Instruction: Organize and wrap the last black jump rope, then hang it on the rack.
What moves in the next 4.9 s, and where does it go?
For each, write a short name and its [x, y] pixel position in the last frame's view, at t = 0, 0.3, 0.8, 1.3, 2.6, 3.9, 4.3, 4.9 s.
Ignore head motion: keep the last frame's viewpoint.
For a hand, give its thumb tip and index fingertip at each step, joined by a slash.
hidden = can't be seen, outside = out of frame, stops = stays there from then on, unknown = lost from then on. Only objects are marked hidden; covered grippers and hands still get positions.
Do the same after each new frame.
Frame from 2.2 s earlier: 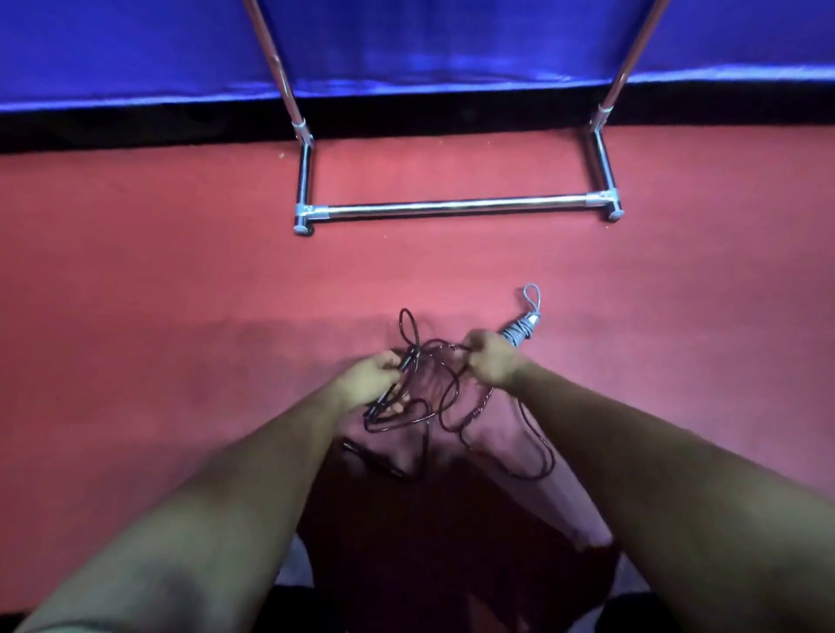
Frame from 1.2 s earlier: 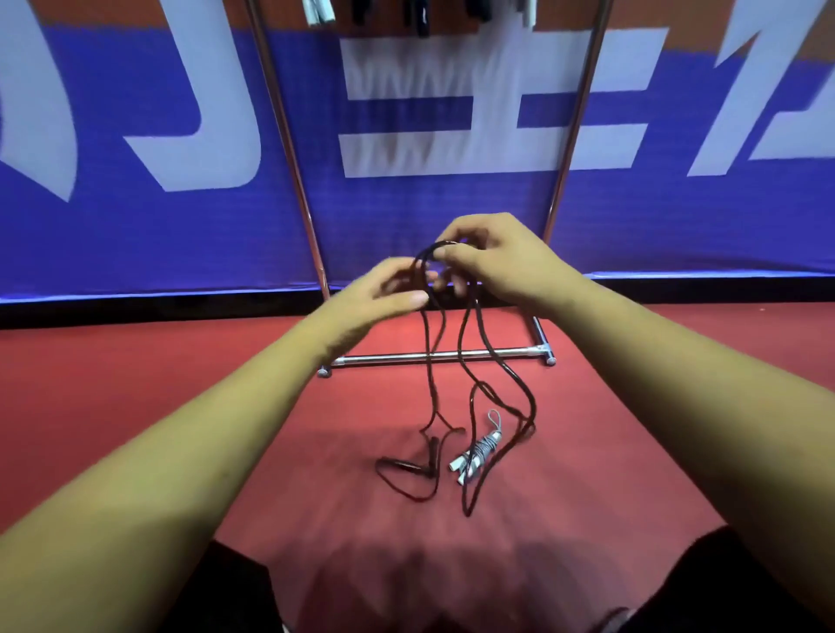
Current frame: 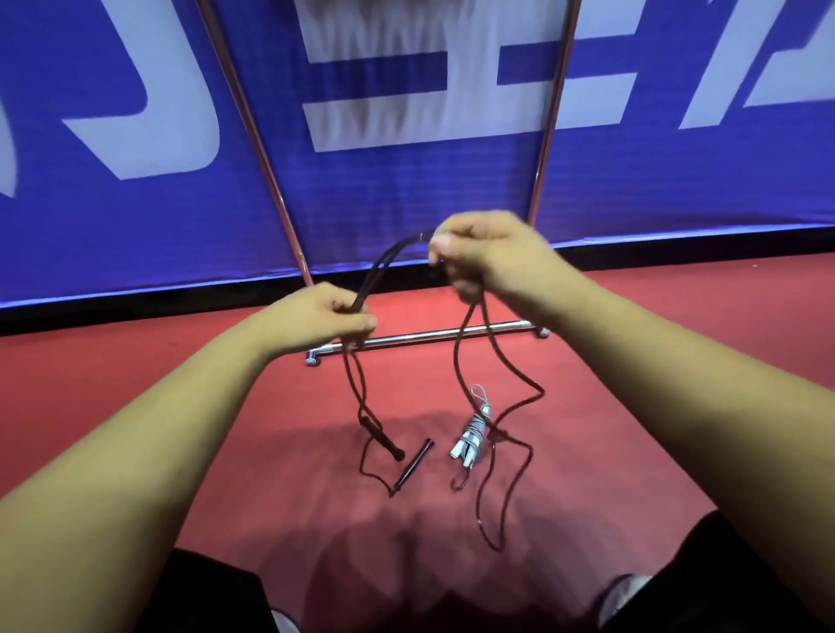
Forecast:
black jump rope: [378, 281] [349, 313] [335, 358] [343, 303] [377, 363] [376, 334] [377, 322] [276, 236]
left hand: [382, 324]/[369, 339] [363, 334]/[348, 359] [398, 318]/[361, 324] [365, 264]/[382, 265] [413, 331]/[421, 334] [394, 346]/[401, 357] [386, 344]/[391, 355] [291, 217]/[308, 231]
right hand: [434, 243]/[436, 264] [488, 250]/[493, 262] [414, 284]/[423, 305] [447, 298]/[439, 276] [438, 255]/[445, 298] [397, 275]/[450, 301] [403, 269]/[428, 302] [387, 284]/[382, 304]

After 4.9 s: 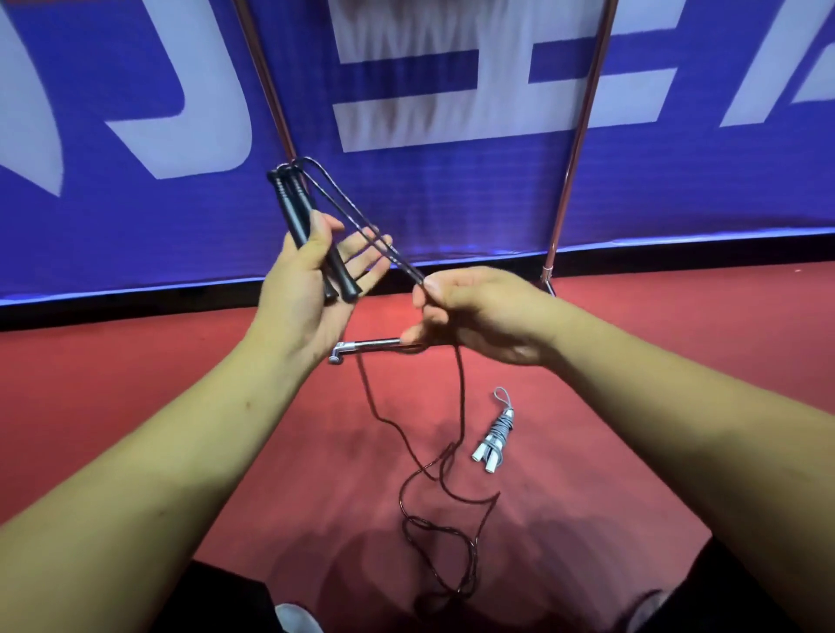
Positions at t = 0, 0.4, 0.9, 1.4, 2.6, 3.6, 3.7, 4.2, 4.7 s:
black jump rope: [313, 235] [333, 256] [310, 223] [398, 283] [334, 268] [423, 309] [413, 298] [395, 316] [437, 355]
left hand: [328, 216]/[344, 230] [328, 227]/[364, 222] [350, 228]/[339, 226] [418, 298]/[415, 308] [326, 290]/[316, 287] [442, 342]/[430, 352] [432, 323]/[416, 301] [385, 343]/[387, 327] [446, 385]/[414, 369]
right hand: [421, 284]/[416, 304] [378, 326]/[369, 352] [383, 335]/[372, 348] [453, 286]/[470, 293] [400, 356]/[389, 374] [447, 340]/[451, 353] [433, 332]/[440, 357] [423, 346]/[440, 358] [433, 332]/[454, 322]

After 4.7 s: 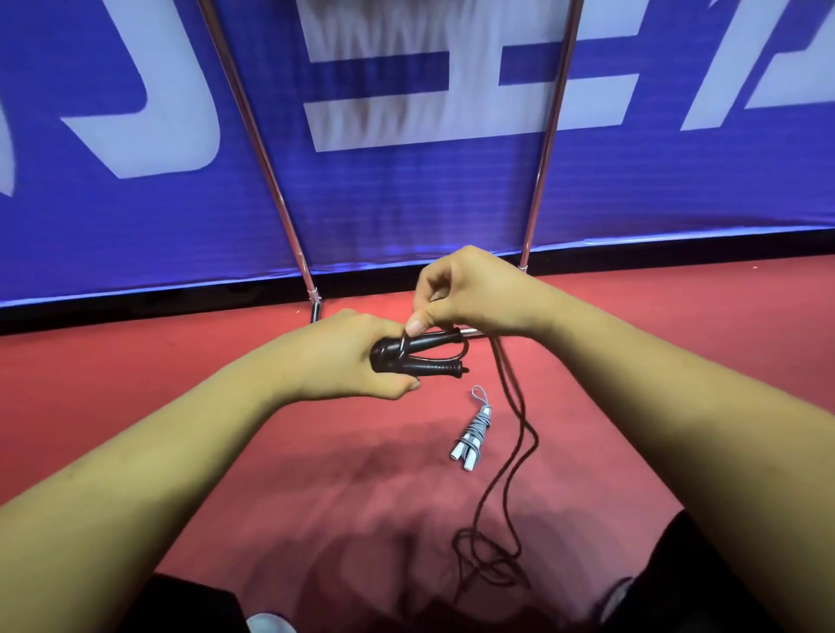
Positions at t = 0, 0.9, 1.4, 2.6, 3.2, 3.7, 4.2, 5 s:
black jump rope: [407, 355] [344, 301] [410, 353] [383, 348] [395, 285] [301, 249] [410, 362] [353, 274]
left hand: [416, 384]/[384, 369] [329, 327]/[329, 307] [423, 382]/[388, 370] [371, 368]/[375, 348] [421, 317]/[419, 279] [324, 277]/[305, 255] [433, 388]/[404, 370] [382, 292]/[351, 281]
right hand: [402, 332]/[423, 322] [382, 339]/[391, 339] [410, 317]/[425, 307] [398, 326]/[413, 343] [425, 301]/[422, 319] [376, 290]/[394, 326] [413, 317]/[432, 324] [401, 318]/[404, 349]

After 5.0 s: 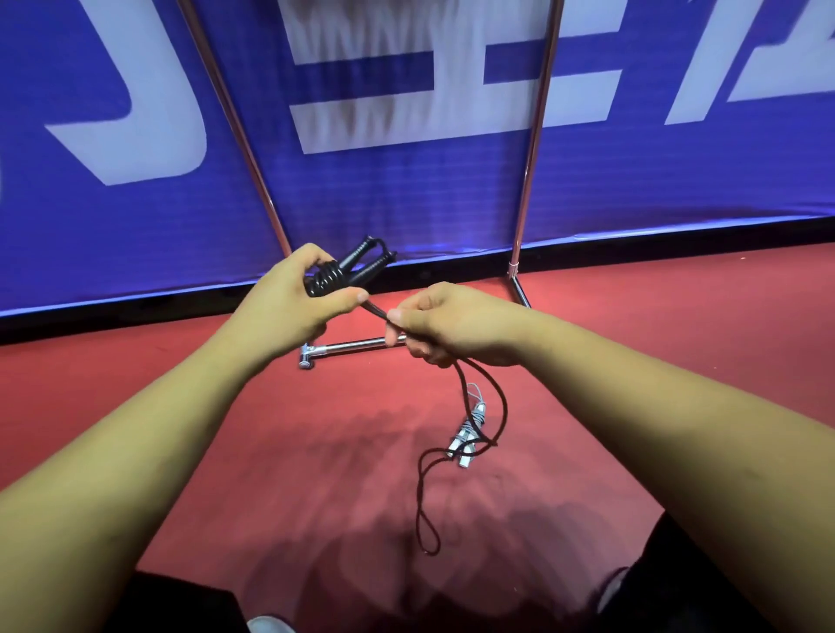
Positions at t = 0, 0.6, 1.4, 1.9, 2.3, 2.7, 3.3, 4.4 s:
black jump rope: [339, 274] [389, 350] [354, 280] [343, 320] [397, 346] [393, 313] [363, 317] [357, 283]
left hand: [369, 291]/[338, 281] [412, 379]/[393, 355] [386, 298]/[365, 281] [360, 343]/[355, 308] [430, 378]/[415, 355] [426, 330]/[437, 267] [385, 338]/[378, 311] [388, 294]/[386, 273]
right hand: [389, 317]/[392, 347] [393, 295]/[396, 309] [414, 338]/[418, 358] [382, 342]/[398, 352] [402, 289]/[415, 300] [432, 305]/[431, 310] [405, 347]/[419, 355] [414, 314]/[419, 346]

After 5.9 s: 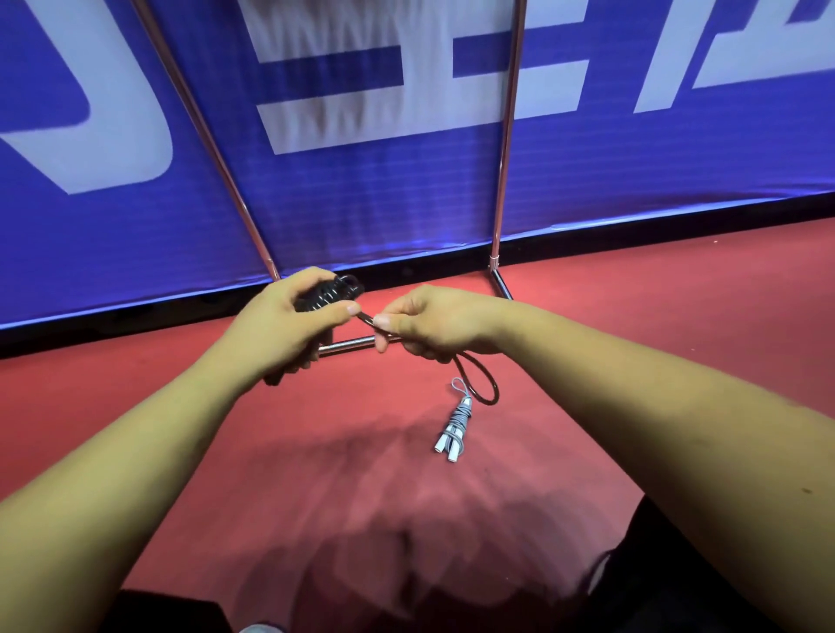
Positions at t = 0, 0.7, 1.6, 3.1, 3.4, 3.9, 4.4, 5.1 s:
black jump rope: [324, 298] [372, 346] [338, 317] [331, 328] [316, 311] [316, 322] [336, 340] [333, 338]
left hand: [359, 302]/[353, 292] [417, 371]/[382, 371] [365, 338]/[360, 314] [345, 245]/[347, 272] [303, 223]/[349, 260] [301, 236]/[364, 251] [337, 258]/[393, 275] [346, 257]/[359, 277]
right hand: [371, 319]/[384, 351] [370, 325]/[399, 316] [386, 331]/[407, 346] [364, 259]/[384, 284] [369, 240]/[361, 247] [363, 235]/[350, 236] [381, 246]/[361, 248] [374, 274]/[377, 282]

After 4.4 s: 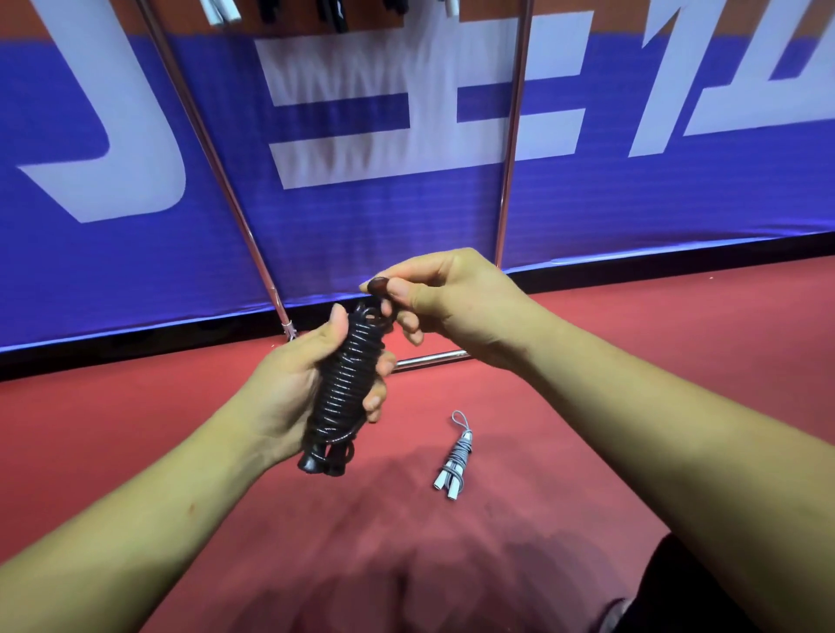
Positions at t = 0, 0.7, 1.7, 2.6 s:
black jump rope: [343, 382] [339, 380] [315, 379] [326, 363]
left hand: [347, 302]/[401, 318] [356, 301]/[367, 319] [342, 304]/[353, 334] [352, 279]/[356, 298]
right hand: [389, 290]/[370, 291] [382, 317]/[385, 325] [363, 316]/[359, 315] [369, 294]/[368, 299]

